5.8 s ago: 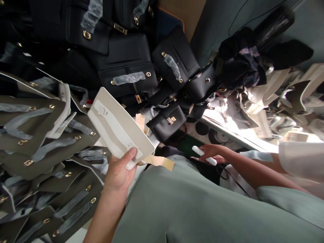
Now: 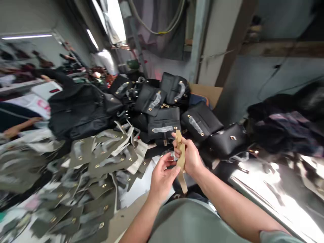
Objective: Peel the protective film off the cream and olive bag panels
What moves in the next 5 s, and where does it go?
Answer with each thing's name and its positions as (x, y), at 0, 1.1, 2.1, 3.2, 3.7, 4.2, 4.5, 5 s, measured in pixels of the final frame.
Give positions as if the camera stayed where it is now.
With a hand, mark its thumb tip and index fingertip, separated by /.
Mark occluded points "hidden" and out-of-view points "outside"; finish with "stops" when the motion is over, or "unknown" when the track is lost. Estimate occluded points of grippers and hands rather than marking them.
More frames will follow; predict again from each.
tan tape strip: (181, 161) outside outside outside outside outside outside outside
left hand: (178, 166)/(172, 154) outside outside/(64, 239) outside/(64, 236) (66, 241)/(67, 233) (70, 236)/(71, 227) (67, 238)/(70, 228) (68, 239)/(69, 227)
right hand: (181, 141)/(174, 136) outside (63, 238)/(77, 241) (65, 233)/(77, 233) (69, 229)/(77, 228) (66, 227)/(76, 227) (66, 229)/(76, 229) (66, 235)/(74, 233)

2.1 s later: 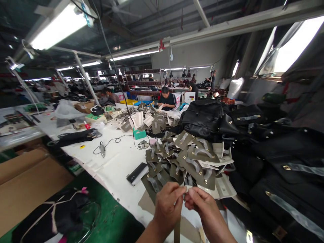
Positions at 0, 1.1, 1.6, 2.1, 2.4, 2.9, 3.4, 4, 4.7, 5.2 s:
tan tape strip: (178, 216) (177, 217) (176, 214) (182, 213) (182, 213) (181, 215) (182, 213) (184, 212) (188, 210) (190, 208)
left hand: (179, 193)/(187, 190) (181, 191)/(189, 189) (183, 189)/(188, 188) (186, 190)/(190, 187) (184, 189)/(190, 187) (183, 190)/(189, 186) (184, 188)/(190, 185) (187, 190)/(192, 185) (190, 191)/(193, 188) (189, 193)/(195, 189)
right hand: (190, 190)/(186, 198) (190, 188)/(188, 193) (189, 187)/(189, 190) (192, 186)/(190, 190) (191, 186)/(189, 191) (189, 189)/(187, 191) (190, 187)/(188, 192) (192, 187)/(191, 193) (194, 190)/(193, 192) (195, 189)/(195, 196)

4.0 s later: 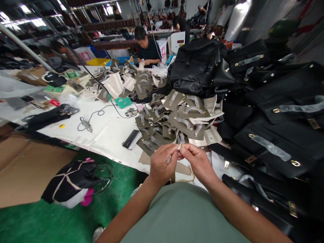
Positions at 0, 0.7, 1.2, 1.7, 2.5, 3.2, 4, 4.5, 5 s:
tan tape strip: (174, 173) (177, 170) (179, 169) (179, 170) (182, 159) (170, 181) (177, 179) (180, 178) (166, 183)
left hand: (176, 152)/(181, 147) (179, 154)/(182, 151) (178, 155)/(184, 151) (178, 155)/(184, 151) (179, 158)/(184, 160) (174, 164)/(179, 165) (172, 168)/(176, 169) (172, 168)/(176, 169) (170, 170)/(174, 169)
right hand: (181, 149)/(180, 155) (183, 152)/(182, 154) (185, 151)/(184, 156) (185, 152)/(184, 157) (184, 156)/(186, 161) (180, 162)/(183, 168) (174, 166)/(177, 169) (177, 165)/(182, 169) (176, 167)/(178, 171)

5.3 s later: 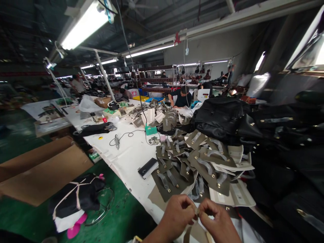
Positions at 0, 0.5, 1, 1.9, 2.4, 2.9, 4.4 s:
tan tape strip: (189, 226) (199, 215) (197, 219) (202, 203) (202, 193) (219, 203) hidden
left hand: (195, 211)/(196, 212) (197, 202)/(196, 207) (198, 197)/(196, 205) (201, 191)/(199, 199) (202, 187)/(201, 194) (194, 190)/(193, 196) (174, 144)/(173, 146)
right hand: (201, 212)/(202, 220) (207, 202)/(204, 200) (201, 203)/(198, 197) (208, 201)/(203, 198) (206, 195)/(201, 190) (220, 182)/(216, 188) unknown

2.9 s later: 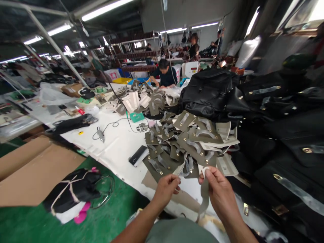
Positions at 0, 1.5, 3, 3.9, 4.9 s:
tan tape strip: (205, 192) hidden (204, 189) (183, 159) (194, 179)
cream and olive bag panel: hidden (161, 145) (186, 178) (184, 174) (174, 171)
left hand: (180, 179)/(180, 184) (155, 136)/(155, 137) (182, 154)/(185, 156) (181, 157)/(183, 157) (172, 150)/(172, 150)

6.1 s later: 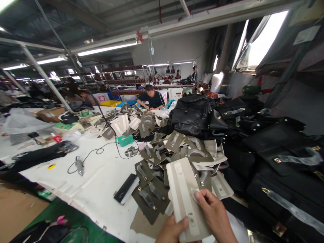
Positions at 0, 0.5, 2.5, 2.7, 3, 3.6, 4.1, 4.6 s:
tan tape strip: (197, 196) (208, 220) hidden hidden hidden outside hidden hidden
cream and olive bag panel: (186, 199) (182, 172) (169, 187) (175, 200) (188, 207) outside hidden hidden
left hand: (187, 217)/(194, 216) (187, 195)/(188, 194) (173, 200)/(173, 197) (177, 213)/(179, 210) (190, 218)/(189, 216) outside unknown
right hand: (196, 192)/(199, 204) (200, 200)/(207, 213) unknown

